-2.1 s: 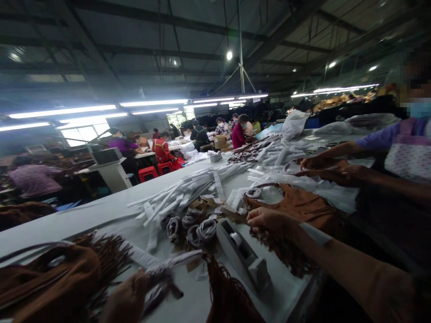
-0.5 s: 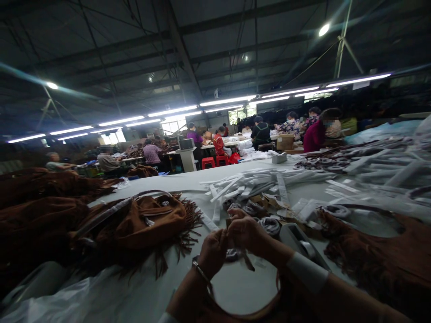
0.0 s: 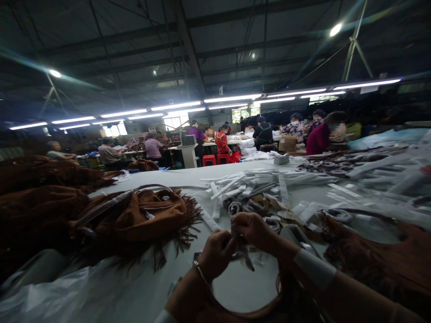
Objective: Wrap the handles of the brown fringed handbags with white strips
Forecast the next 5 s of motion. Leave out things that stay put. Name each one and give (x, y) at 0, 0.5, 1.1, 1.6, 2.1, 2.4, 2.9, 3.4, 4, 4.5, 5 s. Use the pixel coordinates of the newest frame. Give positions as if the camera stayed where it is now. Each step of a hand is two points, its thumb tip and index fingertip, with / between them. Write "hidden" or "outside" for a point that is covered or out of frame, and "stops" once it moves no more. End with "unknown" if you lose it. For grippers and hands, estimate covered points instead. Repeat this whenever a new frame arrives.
brown fringed handbag: (286, 307) (286, 306) (277, 321) outside (284, 322) (296, 321) (296, 322) outside outside stops
white-wrapped strap bundle: (238, 249) (242, 248) (238, 247) (234, 248) (240, 243) (243, 241) (242, 241) (240, 242) (237, 242) stops
left hand: (236, 237)/(230, 250) (237, 241)/(233, 251) (237, 247)/(232, 253) (239, 242)/(233, 251) unknown
right hand: (234, 228)/(231, 226) (236, 236)/(236, 239) (240, 239)/(240, 243) (244, 248)/(236, 244) (318, 240)/(314, 239) (335, 265)/(333, 272) (362, 297)/(366, 309) (285, 277)/(286, 288) (239, 248)/(244, 259) (238, 247)/(246, 261) (238, 253)/(242, 261)

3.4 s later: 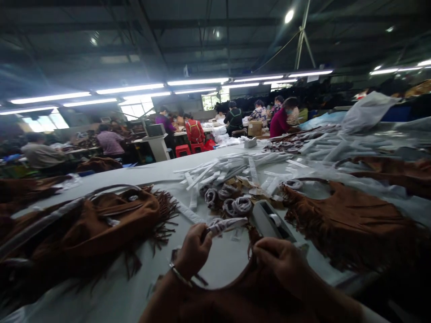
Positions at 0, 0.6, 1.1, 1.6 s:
brown fringed handbag: (239, 303) (230, 309) stops
left hand: (211, 233)/(210, 237) (210, 244)/(213, 243) stops
right hand: (256, 250)/(257, 259) (213, 235)/(219, 244) (213, 234)/(222, 245) (213, 240)/(218, 246)

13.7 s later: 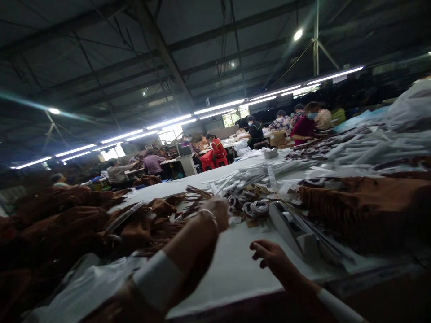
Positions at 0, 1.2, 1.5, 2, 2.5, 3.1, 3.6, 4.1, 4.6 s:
brown fringed handbag: (192, 256) (228, 270) (219, 278) (222, 264) (220, 254) (216, 246) (216, 249) (215, 248) (220, 257)
left hand: (241, 217)/(235, 212) (186, 276)/(187, 280) (193, 240)/(191, 250) (197, 233)/(204, 241) (198, 236)/(200, 237) (195, 234)/(200, 234) (200, 238)/(199, 232) (198, 236)/(199, 232) (196, 238)/(195, 235)
right hand: (254, 246)/(250, 250) (276, 245)/(269, 242) (215, 253)/(216, 252) (209, 256)/(208, 257) (204, 242)/(203, 240) (191, 234)/(190, 241) (192, 233)/(195, 239) (190, 233)/(196, 240) (205, 248)/(210, 253)

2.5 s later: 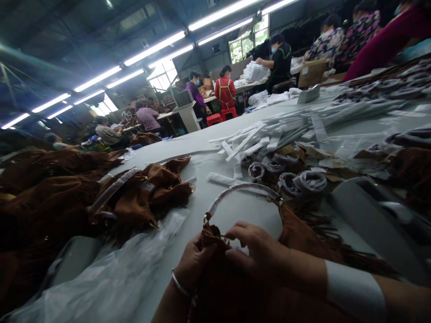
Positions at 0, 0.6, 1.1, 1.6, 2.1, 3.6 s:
brown fringed handbag: (266, 287) (263, 283) (263, 289) (263, 292) (267, 293) (277, 285)
left hand: (218, 244)/(219, 236) (215, 253)/(221, 239) (223, 252)/(218, 233) (220, 255)/(219, 236) (214, 248)/(211, 236) (235, 231)/(230, 236)
right hand: (230, 258)/(226, 248) (206, 252)/(205, 260) (208, 247)/(215, 257) (205, 253)/(218, 264) (232, 264)/(239, 266) (234, 262)/(233, 267)

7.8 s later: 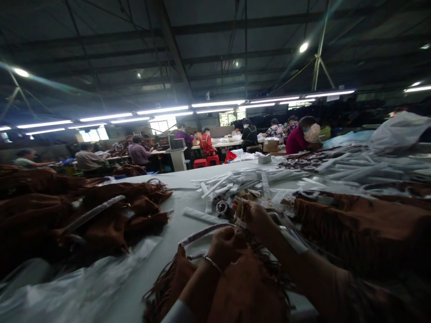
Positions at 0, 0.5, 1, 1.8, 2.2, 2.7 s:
brown fringed handbag: (232, 289) (228, 274) (215, 279) (194, 284) (198, 283) (201, 281)
left hand: (245, 232)/(242, 238) (206, 227)/(208, 234) (212, 252)/(217, 259) (174, 242)/(176, 247) (180, 243)/(181, 253) (174, 238)/(174, 243)
right hand: (240, 201)/(235, 202) (262, 186)/(263, 187) (206, 226)/(206, 234) (188, 242)/(190, 249) (181, 245)/(182, 251) (189, 245)/(193, 249)

